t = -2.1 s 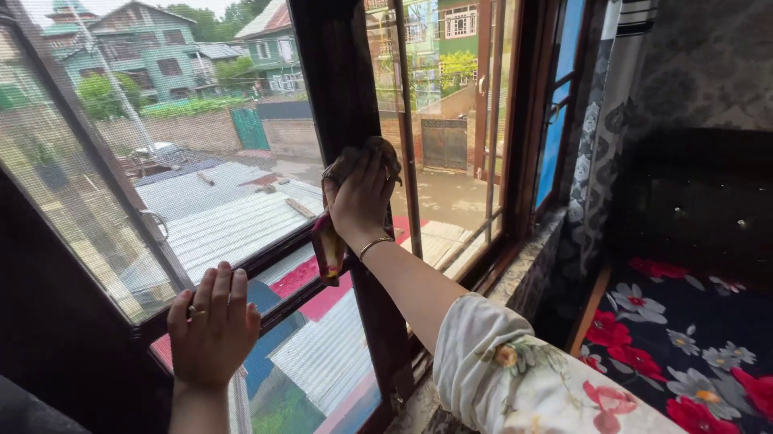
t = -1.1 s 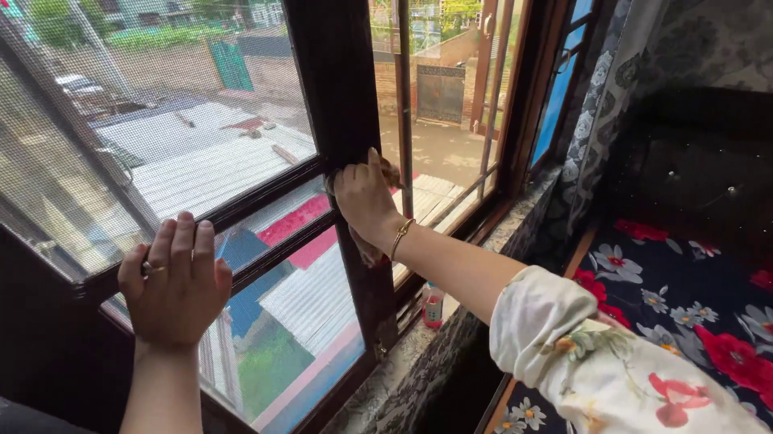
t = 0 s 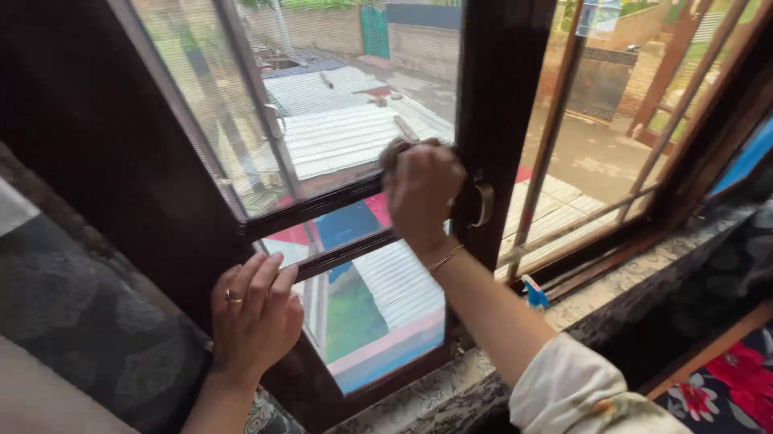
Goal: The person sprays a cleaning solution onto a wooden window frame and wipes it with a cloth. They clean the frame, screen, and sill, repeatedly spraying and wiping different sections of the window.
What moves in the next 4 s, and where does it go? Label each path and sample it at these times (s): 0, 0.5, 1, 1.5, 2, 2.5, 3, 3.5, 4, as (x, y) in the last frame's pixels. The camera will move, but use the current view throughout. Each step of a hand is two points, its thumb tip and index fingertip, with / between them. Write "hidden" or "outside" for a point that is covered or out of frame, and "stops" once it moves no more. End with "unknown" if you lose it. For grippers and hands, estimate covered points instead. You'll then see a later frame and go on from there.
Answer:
crumpled brown patterned cloth: (408, 157) (301, 219) (450, 192) (304, 272) (198, 223) (334, 381) (406, 285) (421, 254) (409, 335)
grey and beige patterned curtain: (79, 332) (79, 332) (79, 332) (79, 332) outside outside (91, 374) (252, 411) (262, 422)
left hand: (286, 287)/(293, 265) (226, 305)/(226, 281) (250, 302)/(231, 267) (252, 316)/(237, 278) (267, 420)/(263, 426) (270, 431)/outside (307, 402)/(304, 407) (326, 419)/(322, 423) outside
right hand: (386, 166)/(403, 173) (301, 211)/(294, 206) (436, 207)/(444, 202) (310, 295)/(299, 275) (163, 285)/(128, 267) (325, 402)/(314, 397) (427, 279)/(433, 275) (413, 268)/(422, 250) (422, 332)/(429, 316)

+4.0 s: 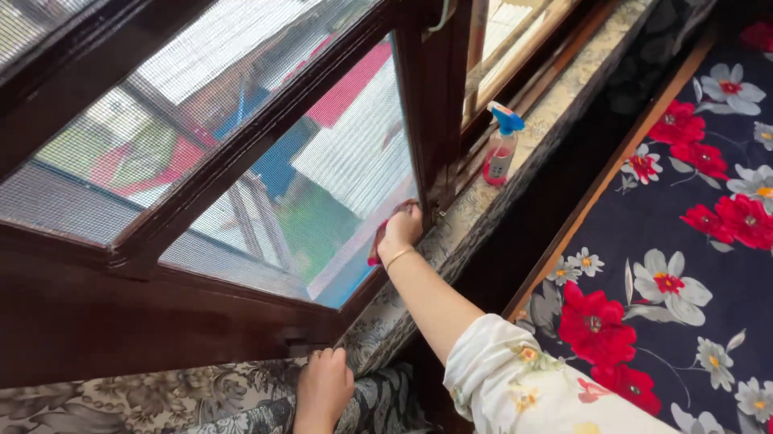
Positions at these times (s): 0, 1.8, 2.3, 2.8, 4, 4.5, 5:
crumpled brown patterned cloth: (393, 227) (382, 143) (219, 250) (294, 169) (264, 248) (292, 232) (400, 174)
grey and beige patterned curtain: (260, 416) outside outside outside (172, 423) (197, 429) outside
right hand: (406, 217)/(406, 196) (378, 170)/(388, 129) (224, 274)/(197, 249) (301, 190)/(279, 192) (275, 243)/(246, 254) (301, 241)/(271, 232) (385, 201)/(391, 172)

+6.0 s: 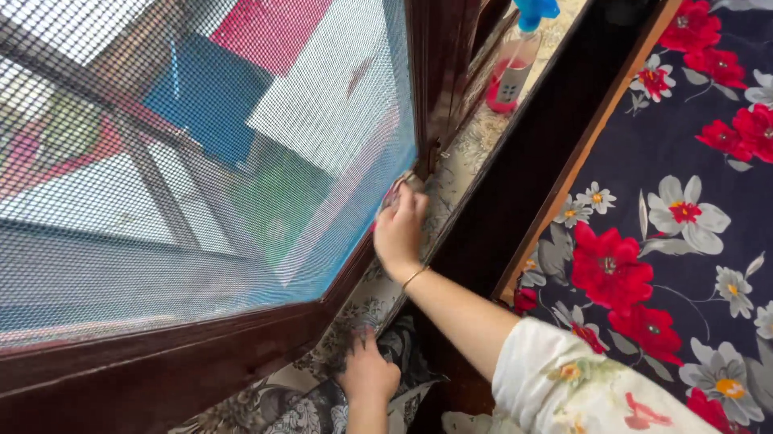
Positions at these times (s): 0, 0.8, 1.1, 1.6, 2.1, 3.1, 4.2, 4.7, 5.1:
crumpled brown patterned cloth: (402, 189) (434, 163) (400, 214) (454, 162) (340, 339) (493, 145) (519, 234) (534, 225) (565, 178)
pink spray bottle with blue nozzle: (515, 60) (515, 60) (515, 60) (515, 60) (515, 60) (515, 60) (537, 54) (663, 56) (753, 66)
grey and beige patterned curtain: (332, 404) (361, 398) (357, 389) (337, 383) (338, 418) hidden hidden hidden hidden
left hand: (382, 364)/(365, 327) (381, 369)/(371, 327) (378, 367)/(370, 325) (374, 365)/(370, 322) (376, 388)/(370, 385) (456, 300)/(461, 294) (506, 203)/(504, 224) (521, 182)/(510, 203) (585, 143)/(546, 158)
right hand: (394, 211)/(395, 190) (442, 183)/(417, 172) (416, 234)/(397, 212) (444, 198)/(444, 170) (356, 357)/(332, 351) (486, 163)/(487, 148) (527, 31)/(535, 19) outside outside

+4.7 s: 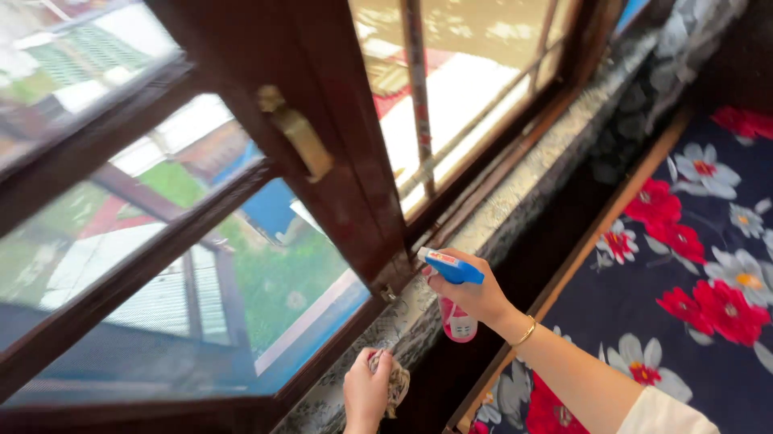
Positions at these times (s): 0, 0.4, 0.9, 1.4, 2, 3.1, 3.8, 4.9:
crumpled brown patterned cloth: (394, 382) (366, 368) (303, 398) (214, 188) (163, 246) (83, 94) outside (194, 429)
pink spray bottle with blue nozzle: (455, 299) (402, 340) (372, 327) (414, 343) (402, 362) (450, 369) (365, 401) outside
left hand: (388, 351)/(386, 362) (370, 353)/(365, 352) (304, 386)/(294, 374) (271, 212)/(253, 173) (218, 255)/(208, 258) (173, 110)/(169, 93) outside (205, 432)/(209, 420)
right hand: (430, 279)/(426, 272) (364, 328)/(357, 315) (283, 320)/(306, 328) (352, 338)/(363, 337) (336, 372)/(338, 361) (403, 377)/(399, 365) (294, 432)/(292, 423) outside

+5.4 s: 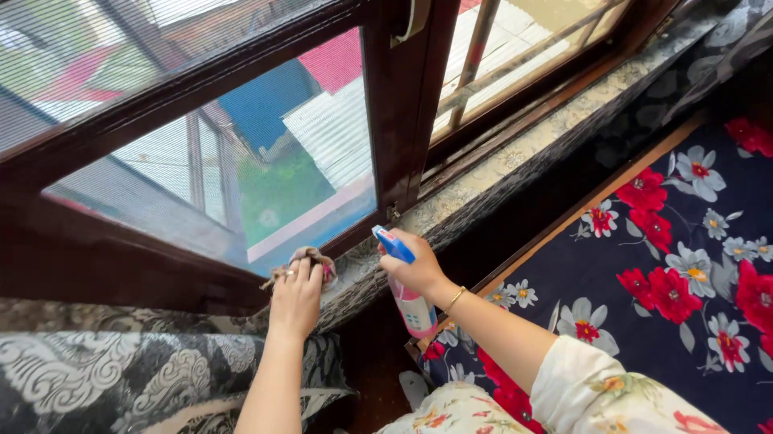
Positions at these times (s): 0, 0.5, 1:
crumpled brown patterned cloth: (304, 268) (315, 261) (279, 309)
pink spray bottle with blue nozzle: (408, 288) (411, 279) (376, 305)
left hand: (317, 278)/(318, 266) (328, 280)/(329, 268) (286, 331)/(287, 313)
right hand: (382, 261)/(380, 254) (386, 248)/(388, 249) (339, 288)/(343, 283)

